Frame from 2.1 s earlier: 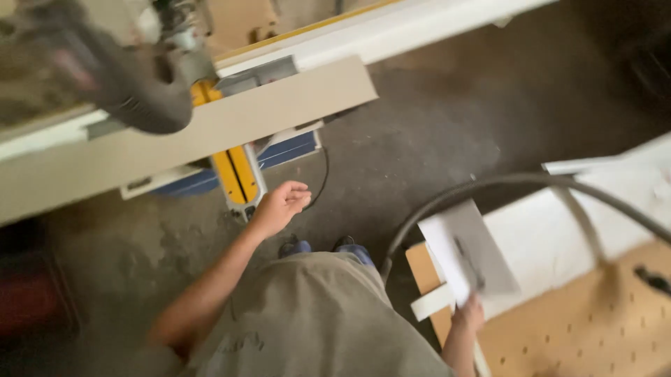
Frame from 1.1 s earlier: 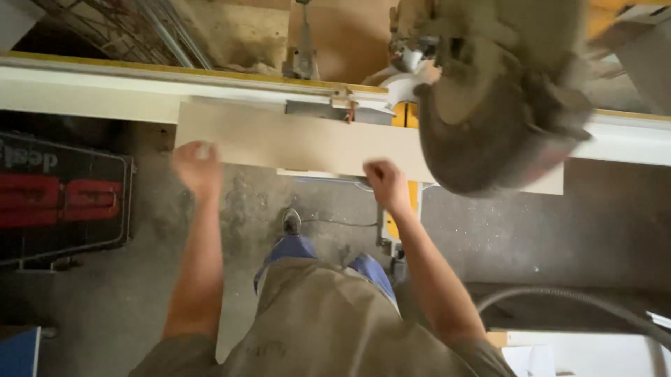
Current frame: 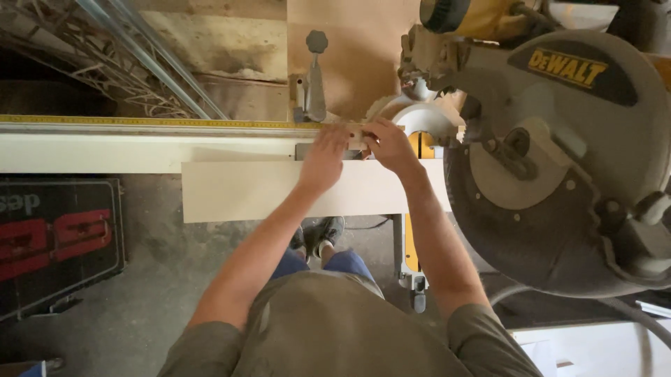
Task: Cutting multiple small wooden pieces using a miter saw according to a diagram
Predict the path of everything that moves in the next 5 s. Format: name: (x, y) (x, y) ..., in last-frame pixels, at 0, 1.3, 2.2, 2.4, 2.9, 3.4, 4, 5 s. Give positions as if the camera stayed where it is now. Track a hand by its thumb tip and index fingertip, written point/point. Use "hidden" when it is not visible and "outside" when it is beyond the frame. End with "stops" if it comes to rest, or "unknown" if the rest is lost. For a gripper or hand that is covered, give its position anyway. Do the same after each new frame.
metal fence stop with orange tab: (355, 138) (359, 146) (339, 137) (338, 137) (336, 141) (336, 138) stops
left hand: (338, 154)/(346, 130) (354, 149)/(346, 142) (340, 145)/(302, 120) stops
right hand: (364, 139)/(361, 130) (361, 158)/(368, 144) (343, 156)/(353, 140) (342, 158)/(354, 143) (342, 160)/(351, 147) (342, 156)/(350, 142) (339, 159)/(348, 145) (345, 149)/(354, 137)

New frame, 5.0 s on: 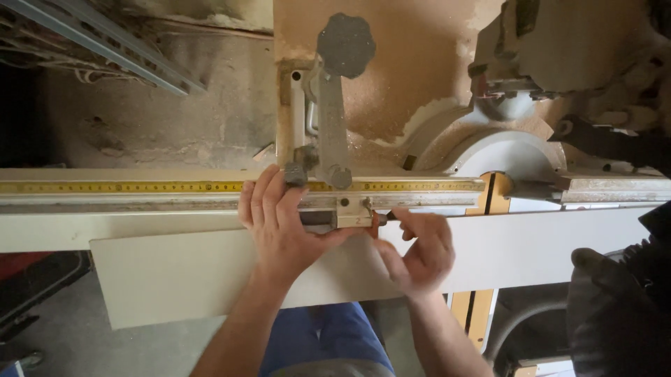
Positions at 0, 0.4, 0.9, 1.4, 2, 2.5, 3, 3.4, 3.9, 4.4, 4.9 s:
left hand: (366, 228)/(303, 191) (367, 229)/(305, 190) (353, 226)/(328, 215) (354, 228)/(330, 213) (352, 227)/(327, 213) (352, 226)/(327, 213) (352, 225)/(327, 214) (352, 225)/(327, 213) (352, 225)/(327, 213) (353, 226)/(327, 215) (359, 226)/(310, 210)
right hand: (376, 234)/(392, 212) (375, 223)/(391, 199) (365, 227)/(385, 215) stops

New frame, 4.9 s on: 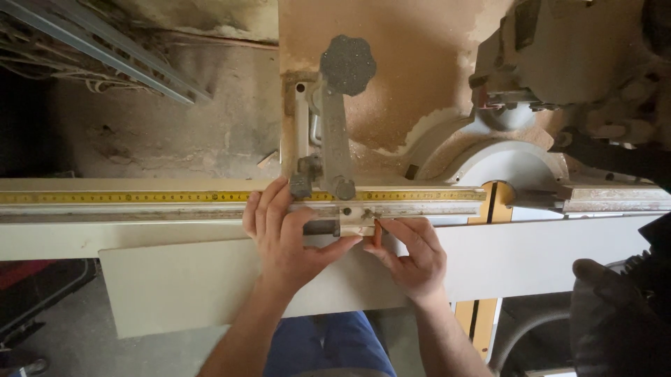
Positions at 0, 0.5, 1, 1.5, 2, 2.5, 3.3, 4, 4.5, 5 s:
long white board: (381, 270) (381, 270) (381, 270) (381, 270) (381, 270) (371, 282) (338, 267) (574, 267) (631, 242) (616, 227)
metal fence stop with orange tab: (359, 221) (357, 222) (357, 222) (357, 222) (357, 222) (357, 234) (364, 234) stops
left hand: (362, 233)/(313, 217) (363, 236)/(311, 218) (362, 234)/(309, 217) (362, 237)/(310, 217) (362, 235)/(309, 218) (360, 238)/(305, 221) (197, 251)/(172, 242) (309, 265)/(296, 250) (430, 272)/(430, 240) (396, 234)/(422, 204)
right hand: (366, 244)/(385, 222) (378, 229)/(398, 221) (382, 226)/(376, 201) (356, 227)/(373, 208) (359, 209)/(376, 221) (371, 251)/(392, 243) (472, 270)/(479, 269) (632, 267)/(634, 267) (628, 234)/(625, 234) (635, 235)/(630, 236)

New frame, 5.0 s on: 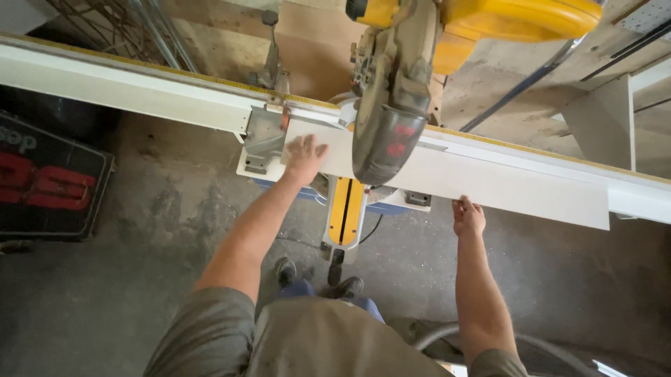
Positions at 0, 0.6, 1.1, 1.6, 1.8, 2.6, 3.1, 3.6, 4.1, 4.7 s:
long white board: (440, 174) (438, 170) (437, 168) (429, 172) (430, 170) (425, 172) (432, 173) (434, 173) (471, 181) (471, 181)
yellow and grey miter saw head: (396, 94) (396, 94) (396, 94) (379, 121) (358, 128) (355, 139) (359, 141) (357, 141) (354, 143) (357, 123)
left hand: (312, 170)/(327, 149) (322, 176)/(326, 143) (322, 175)/(324, 142) (323, 178)/(328, 145) (318, 174)/(327, 143) stops

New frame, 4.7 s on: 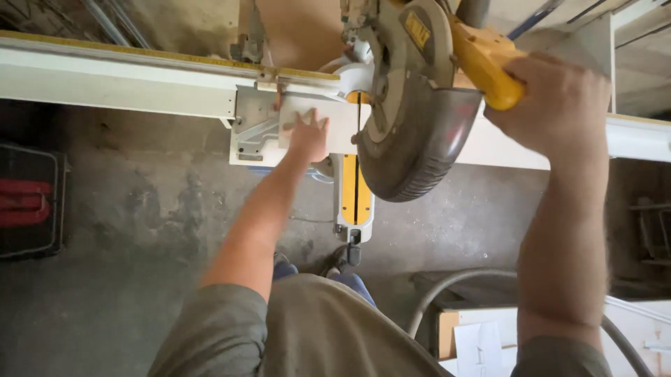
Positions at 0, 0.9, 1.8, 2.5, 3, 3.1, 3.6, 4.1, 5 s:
long white board: (488, 139) (488, 139) (485, 144) (435, 142) (419, 140) (420, 141) (414, 140) stops
yellow and grey miter saw head: (419, 105) (408, 94) (423, 96) (422, 92) (419, 90) (420, 92) (419, 104) (413, 128) (405, 134)
small white wood piece: (319, 124) (221, 123) (231, 121) stops
left hand: (326, 149)/(329, 117) (222, 146)/(225, 121) (376, 177)/(387, 174) (339, 161)/(339, 144) (319, 158)/(327, 130) (318, 158)/(326, 130) (319, 160)/(323, 123) (315, 154)/(327, 120) (321, 153)/(330, 126)
right hand: (497, 96)/(516, 95) (507, 72)/(513, 47) (522, 51)/(533, 32) (536, 35)/(554, 19) (536, 35)/(557, 27) (536, 34)/(560, 27) (518, 76)/(530, 59) (453, 143)/(474, 157) (441, 180)/(450, 181)

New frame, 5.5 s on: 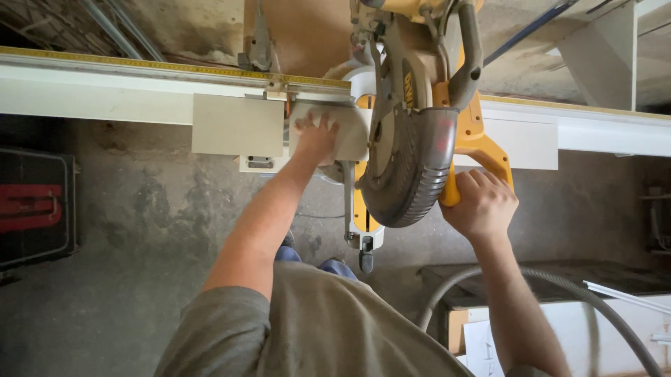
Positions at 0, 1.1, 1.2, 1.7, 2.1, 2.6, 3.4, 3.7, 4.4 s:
long white board: (425, 137) (488, 145) stops
yellow and grey miter saw head: (413, 130) (403, 123) (404, 123) (403, 122) (404, 122) (404, 123) (431, 116) stops
small white wood piece: hidden (326, 131) (327, 132) (327, 131) (328, 130) (328, 130) (327, 149) (243, 138) (238, 128)
left hand: (328, 163)/(337, 125) (328, 162)/(336, 124) (329, 162)/(336, 124) (329, 160)/(336, 123) (330, 160)/(336, 123) (329, 161)/(335, 124) (324, 169)/(338, 151) (246, 163)/(256, 140) (250, 162)/(257, 134)
right hand: (449, 190)/(460, 191) (425, 191)/(425, 183) (425, 191)/(426, 182) (426, 189)/(427, 183) (425, 190)/(427, 182) (428, 190)/(427, 183) (519, 110)/(530, 96) (519, 111)/(532, 98) (515, 117)/(529, 97)

